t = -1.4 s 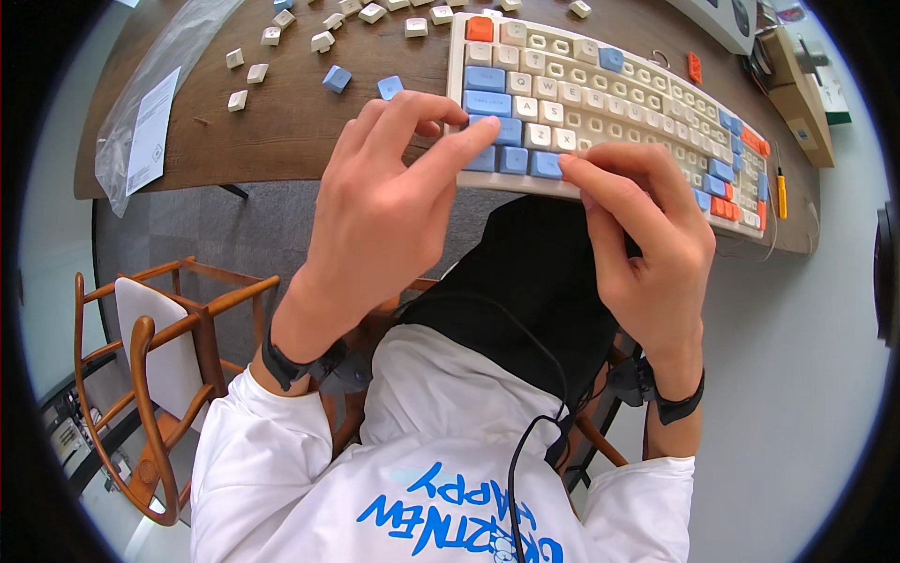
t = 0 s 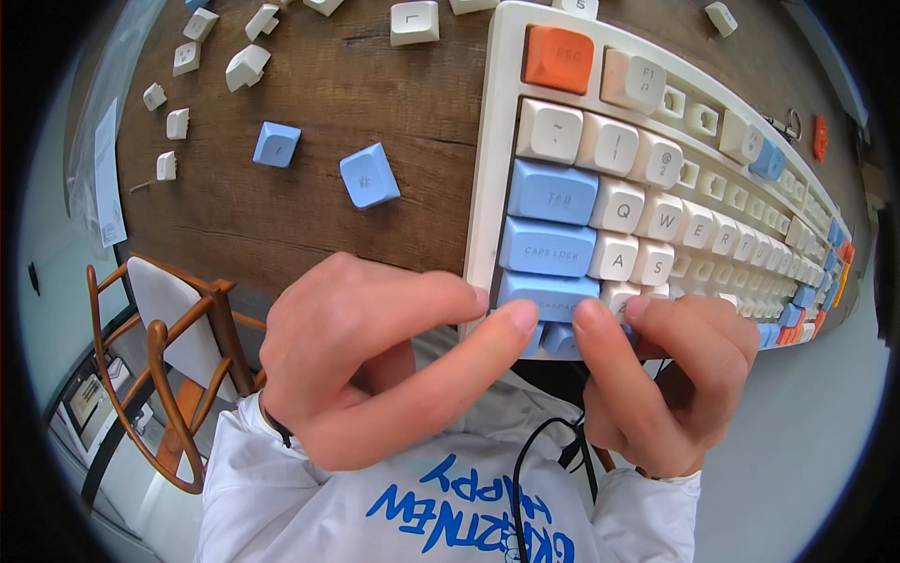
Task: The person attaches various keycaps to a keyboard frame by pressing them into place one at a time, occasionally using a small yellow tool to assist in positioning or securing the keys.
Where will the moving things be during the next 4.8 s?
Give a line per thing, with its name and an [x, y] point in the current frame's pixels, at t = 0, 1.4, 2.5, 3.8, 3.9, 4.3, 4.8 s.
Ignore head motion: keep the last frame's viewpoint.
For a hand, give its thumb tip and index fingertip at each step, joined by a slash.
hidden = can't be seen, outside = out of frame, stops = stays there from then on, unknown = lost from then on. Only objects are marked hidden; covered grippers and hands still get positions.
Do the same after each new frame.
long orange keycap: [820, 137] [820, 137] [820, 137] [820, 137] [820, 137] [817, 125] [854, 364]
left hand: [397, 310]/[505, 327] [486, 283]/[560, 257] [504, 320]/[577, 280] [439, 293]/[531, 261] [442, 293]/[531, 260] [446, 305]/[536, 276] [492, 320]/[569, 291]
right hand: [607, 337]/[566, 323] [831, 274]/[834, 253] [820, 281]/[831, 260] [847, 261]/[852, 239] [840, 194]/[844, 173] [817, 149]/[811, 116] [857, 365]/[860, 310]

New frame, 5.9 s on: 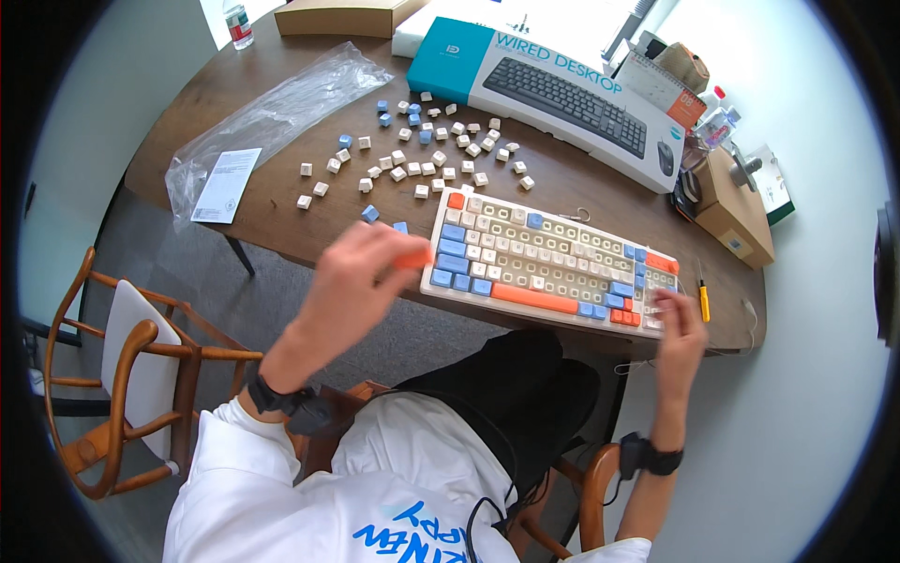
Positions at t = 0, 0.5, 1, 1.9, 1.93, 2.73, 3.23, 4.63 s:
long orange keycap: [412, 259] [356, 234] [357, 238] [360, 228] stops
small yellow screwdriver: [703, 298] [709, 295] [709, 293] [686, 295] [675, 298] [518, 272] [506, 264] [711, 313]
long blue keycap: [451, 263] [451, 263] [451, 263] [451, 263] [451, 263] [465, 263] [463, 264] [562, 257]
left hand: [412, 275]/[426, 251] [352, 241]/[362, 215] [351, 246]/[363, 219] [359, 237]/[368, 214] [359, 237]/[368, 213] [458, 266]/[469, 253] [456, 267]/[464, 255] [553, 255]/[572, 239]
right hand: [663, 304]/[656, 295] [712, 307]/[717, 302] [709, 304]/[714, 301] [704, 312]/[704, 293] [694, 313]/[692, 292] [548, 291]/[528, 263] [541, 283]/[521, 259] [716, 321]/[718, 313]

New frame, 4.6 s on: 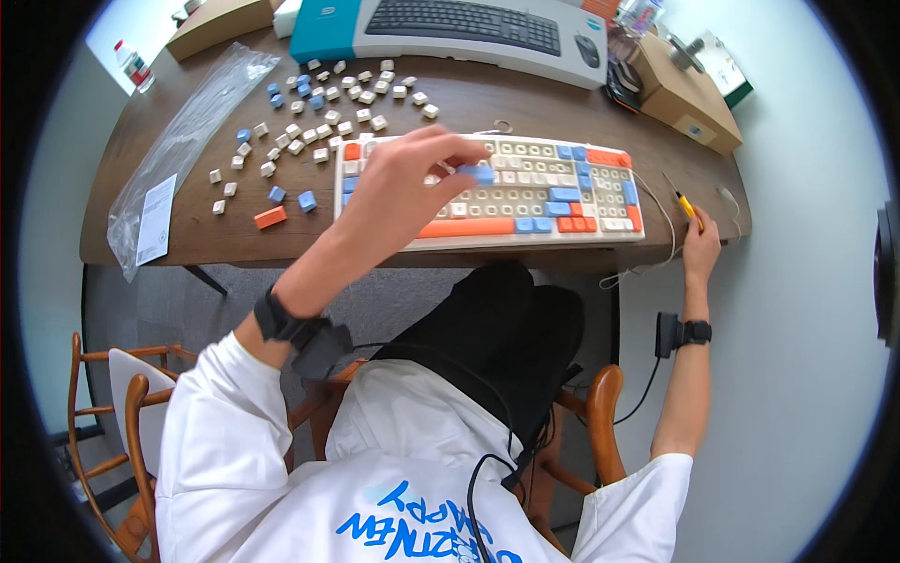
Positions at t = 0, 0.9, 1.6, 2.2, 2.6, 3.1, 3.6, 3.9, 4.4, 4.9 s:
small yellow screwdriver: [685, 204] [668, 181] [667, 180] [667, 180] [666, 181] [666, 180] [666, 181] [670, 191] stops
long blue keycap: [475, 176] [546, 154] [552, 157] [550, 153] [551, 153] [547, 155] [540, 149] [497, 173] [477, 272] [470, 316]
left hand: [465, 177]/[481, 153] [542, 156]/[554, 142] [546, 158]/[555, 150] [547, 160]/[555, 151] [546, 161]/[555, 151] [542, 154]/[551, 146] [537, 156]/[548, 140] [487, 182]/[510, 158] [454, 281]/[466, 230] [454, 340]/[462, 298]
right hand: [692, 212]/[693, 203] [674, 189]/[672, 183] [674, 189]/[675, 184] [675, 191]/[677, 187] [673, 187]/[673, 179] [674, 188]/[673, 180] [673, 190]/[673, 183] [681, 193]/[686, 177] [498, 291]/[485, 246] [481, 329]/[479, 299]

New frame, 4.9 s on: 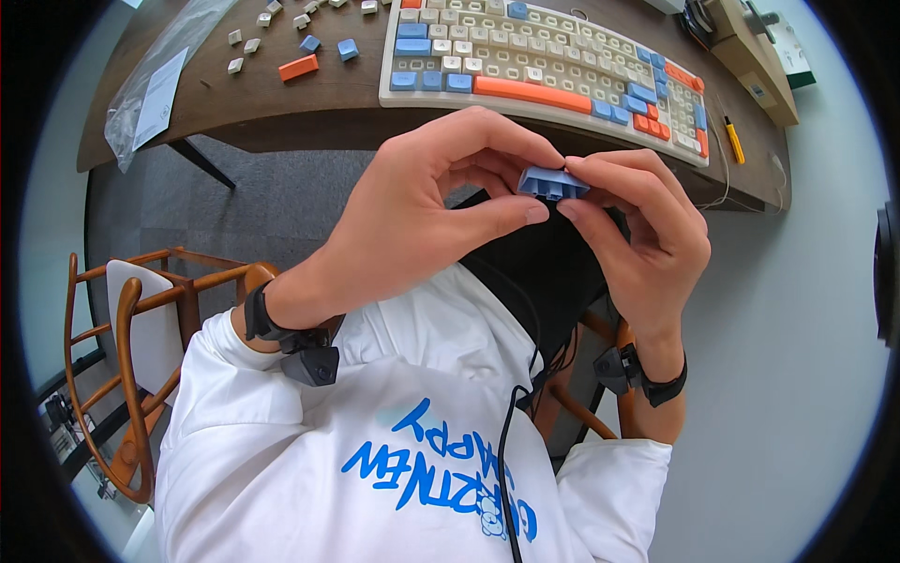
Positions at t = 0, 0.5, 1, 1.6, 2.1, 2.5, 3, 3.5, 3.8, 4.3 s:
long blue keycap: [553, 184] [563, 222] [543, 218] [513, 177] [480, 150] [446, 96] [431, 67] [425, 67] [408, 56] [411, 42]
left hand: [531, 209]/[548, 159] [532, 242]/[560, 194] [515, 227]/[560, 166] [478, 192]/[500, 128] [457, 157]/[494, 112] [412, 101]/[437, 61] [342, 65]/[373, 43] [341, 67]/[373, 52] [342, 68]/[376, 53] [368, 84]/[386, 56]
right hand: [560, 204]/[573, 161] [567, 241]/[584, 200] [547, 241]/[558, 203] [522, 217]/[539, 170] [468, 176]/[477, 127] [454, 113]/[455, 80] [435, 78]/[438, 60] [430, 74]/[433, 55] [432, 74]/[434, 56] [439, 63]/[431, 38]

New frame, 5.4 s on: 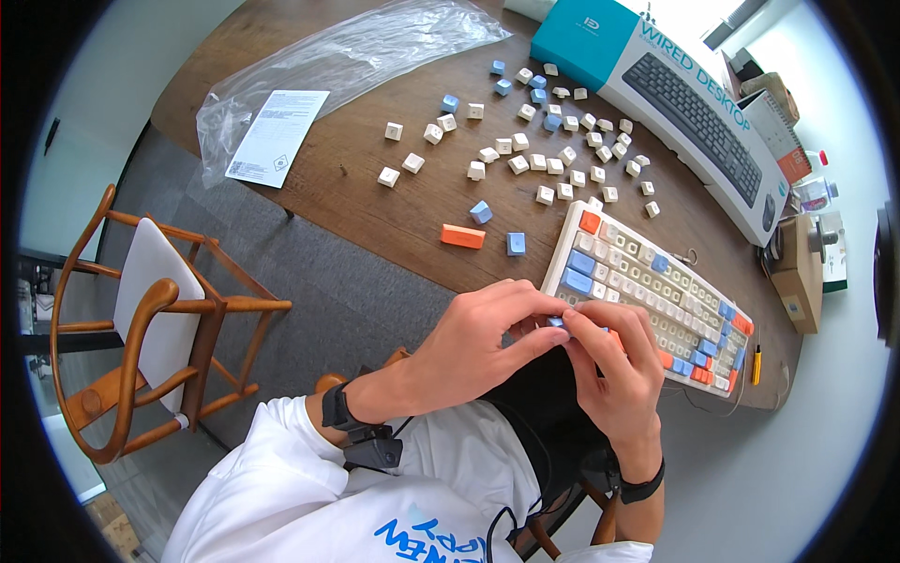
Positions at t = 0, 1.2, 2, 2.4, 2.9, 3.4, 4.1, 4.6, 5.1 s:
long blue keycap: [570, 304] [579, 296] [568, 293] [567, 292] [573, 292] [572, 288] [583, 282] stops
left hand: [555, 336]/[562, 307] [541, 321]/[558, 282] [537, 319]/[559, 281] [537, 318]/[562, 277] [541, 317]/[560, 275] [543, 315]/[563, 275] [546, 302]/[555, 270] [548, 306]/[552, 264] [545, 315]/[556, 282]
right hand: [566, 339]/[569, 315] [584, 309]/[587, 289] [580, 303]/[584, 293] [578, 298]/[581, 290] [582, 302]/[582, 287] [576, 298]/[588, 290] [592, 293]/[591, 278] [593, 292]/[596, 282] [597, 293]/[600, 282]

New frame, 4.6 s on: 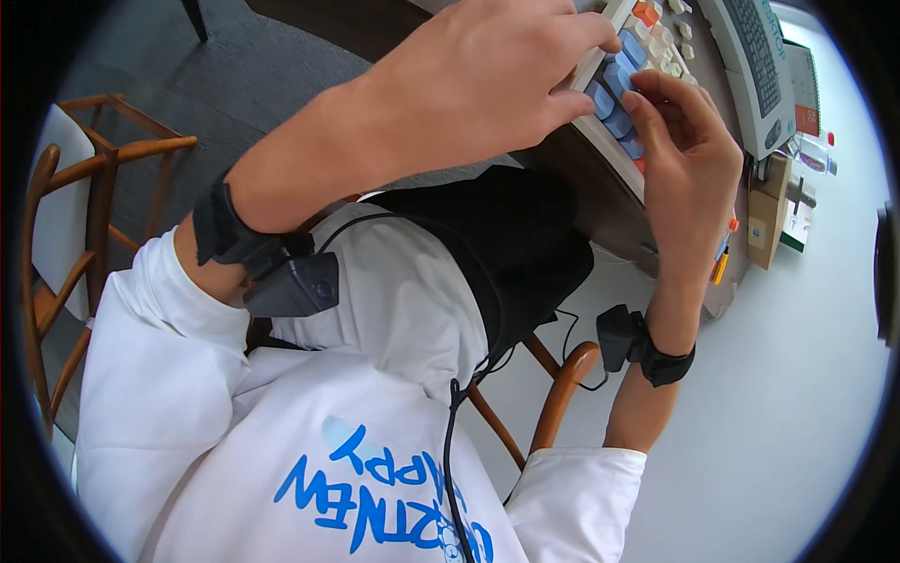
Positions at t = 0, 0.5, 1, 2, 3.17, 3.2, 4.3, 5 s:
long orange keycap: outside outside outside outside outside outside [698, 171] [698, 171]
long blue keycap: [619, 82] [617, 86] [607, 83] [597, 85] [624, 86] stops
left hand: [584, 86]/[598, 36] [576, 97]/[597, 61] [556, 94]/[607, 60] [559, 98]/[614, 90] outside outside [701, 175]/[705, 162] [697, 171]/[700, 157]
right hand: [629, 98]/[632, 88] [633, 100]/[639, 90] [623, 101]/[631, 94] [622, 145]/[625, 109] [688, 230]/[716, 206] [696, 234]/[721, 212] [704, 209]/[715, 195] [703, 202]/[711, 190]

